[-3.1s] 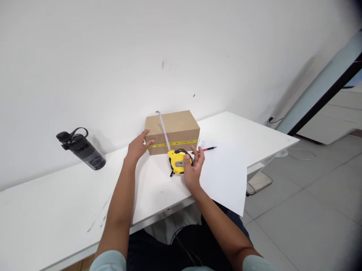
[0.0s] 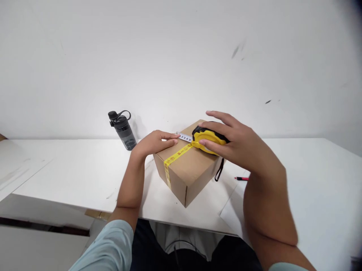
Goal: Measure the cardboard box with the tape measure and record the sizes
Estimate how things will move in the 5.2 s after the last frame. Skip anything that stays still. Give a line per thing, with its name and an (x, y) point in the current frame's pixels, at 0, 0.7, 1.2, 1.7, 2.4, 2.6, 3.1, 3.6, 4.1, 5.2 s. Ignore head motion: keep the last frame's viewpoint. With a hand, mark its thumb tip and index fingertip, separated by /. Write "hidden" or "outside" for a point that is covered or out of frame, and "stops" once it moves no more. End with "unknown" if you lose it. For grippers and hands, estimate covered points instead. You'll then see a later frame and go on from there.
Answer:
brown cardboard box with yellow tape: (187, 164) (195, 161) (196, 160) (195, 160) (192, 160) (192, 161) (193, 161) (192, 161) (192, 160) (197, 176)
yellow and black tape measure: (208, 140) (261, 160) (263, 168) (249, 165) (247, 165) (248, 165) (247, 164) (247, 166) (276, 145) (316, 110)
left hand: (179, 141)/(181, 136) (180, 139)/(182, 137) (181, 139)/(182, 137) (181, 138)/(183, 136) (181, 141)/(182, 128) (181, 142)/(182, 128) (182, 142)/(183, 131) (182, 141)/(183, 132) (181, 139)/(173, 128) (185, 143)/(181, 148)
right hand: (203, 139)/(198, 129) (249, 157)/(241, 145) (250, 164)/(238, 151) (236, 153)/(223, 151) (237, 146)/(219, 141) (237, 145)/(219, 138) (236, 147)/(218, 134) (234, 150)/(217, 143) (284, 122)/(278, 120) (318, 107)/(315, 83)

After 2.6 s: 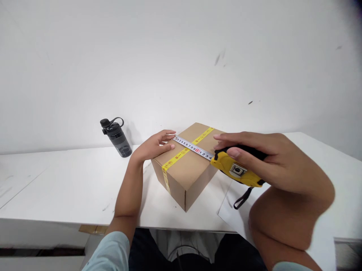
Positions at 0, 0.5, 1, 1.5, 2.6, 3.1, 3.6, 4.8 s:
brown cardboard box with yellow tape: (188, 164) (189, 165) (188, 164) (188, 163) (195, 179) (199, 178) (196, 181) (219, 168)
yellow and black tape measure: (239, 166) (239, 165) (239, 166) (262, 144) (290, 111) (288, 127) (308, 118) (359, 99)
left hand: (176, 147)/(175, 133) (176, 146)/(176, 136) (177, 146)/(177, 136) (175, 144)/(167, 133) (180, 148)/(176, 152) (180, 153)/(182, 150) (170, 153)/(173, 152) (280, 145)/(265, 146)
right hand: (228, 148)/(211, 142) (227, 149)/(210, 137) (225, 153)/(210, 146) (266, 123)/(261, 121) (292, 108)/(286, 88) outside/(322, 89) (324, 104)/(315, 91) outside

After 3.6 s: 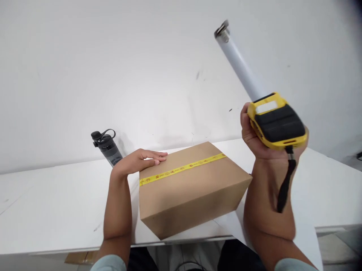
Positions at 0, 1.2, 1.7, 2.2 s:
brown cardboard box with yellow tape: (189, 187) (210, 173) (198, 165) (179, 169)
yellow and black tape measure: (276, 122) (307, 105) (288, 111) (244, 156)
left hand: (162, 161)/(166, 160) (259, 147)/(248, 149) (207, 121)/(204, 125) (159, 148)/(162, 137)
right hand: (285, 110)/(277, 100) outside/(324, 105) (306, 94)/(304, 111) (248, 133)/(246, 124)

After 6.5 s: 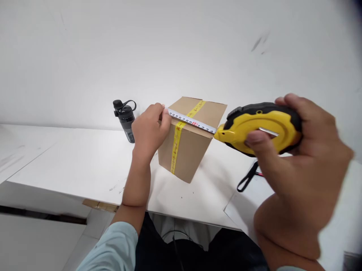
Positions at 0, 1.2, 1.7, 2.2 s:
brown cardboard box with yellow tape: (191, 138) (190, 140) (205, 148) (215, 151)
yellow and black tape measure: (260, 130) hidden hidden (323, 125)
left hand: (164, 111)/(166, 117) (160, 102)/(167, 111) (177, 109)/(181, 123) (192, 156)/(203, 135)

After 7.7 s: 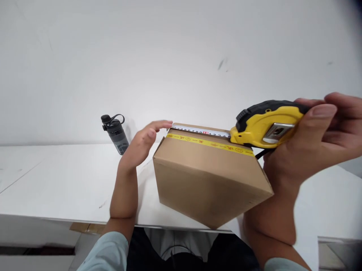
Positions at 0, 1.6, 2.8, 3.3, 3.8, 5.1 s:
brown cardboard box with yellow tape: (206, 172) (198, 167) (205, 169) (265, 208) (198, 188) (185, 173)
yellow and black tape measure: (270, 125) (278, 122) hidden hidden hidden (204, 141)
left hand: (154, 127)/(173, 127) (162, 131)/(174, 131) (168, 138)/(165, 115) (176, 204)/(193, 137) (158, 160)/(167, 136) (168, 144)/(165, 137)
right hand: (328, 111)/(330, 98) (344, 105)/(325, 95) unknown

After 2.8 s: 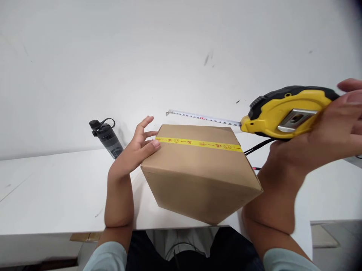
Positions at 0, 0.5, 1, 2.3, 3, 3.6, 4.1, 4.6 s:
brown cardboard box with yellow tape: (199, 170) (258, 211) (193, 191) (180, 175) (188, 174) stops
yellow and black tape measure: hidden hidden hidden (196, 141) (196, 146) (198, 149) (199, 152) (201, 150)
left hand: (158, 142)/(154, 117) (169, 214)/(182, 139) (150, 166)/(159, 139) (160, 147)/(158, 139) (181, 160)/(187, 150) (180, 158)/(188, 150) (175, 156)/(176, 145) (178, 153)/(176, 145)

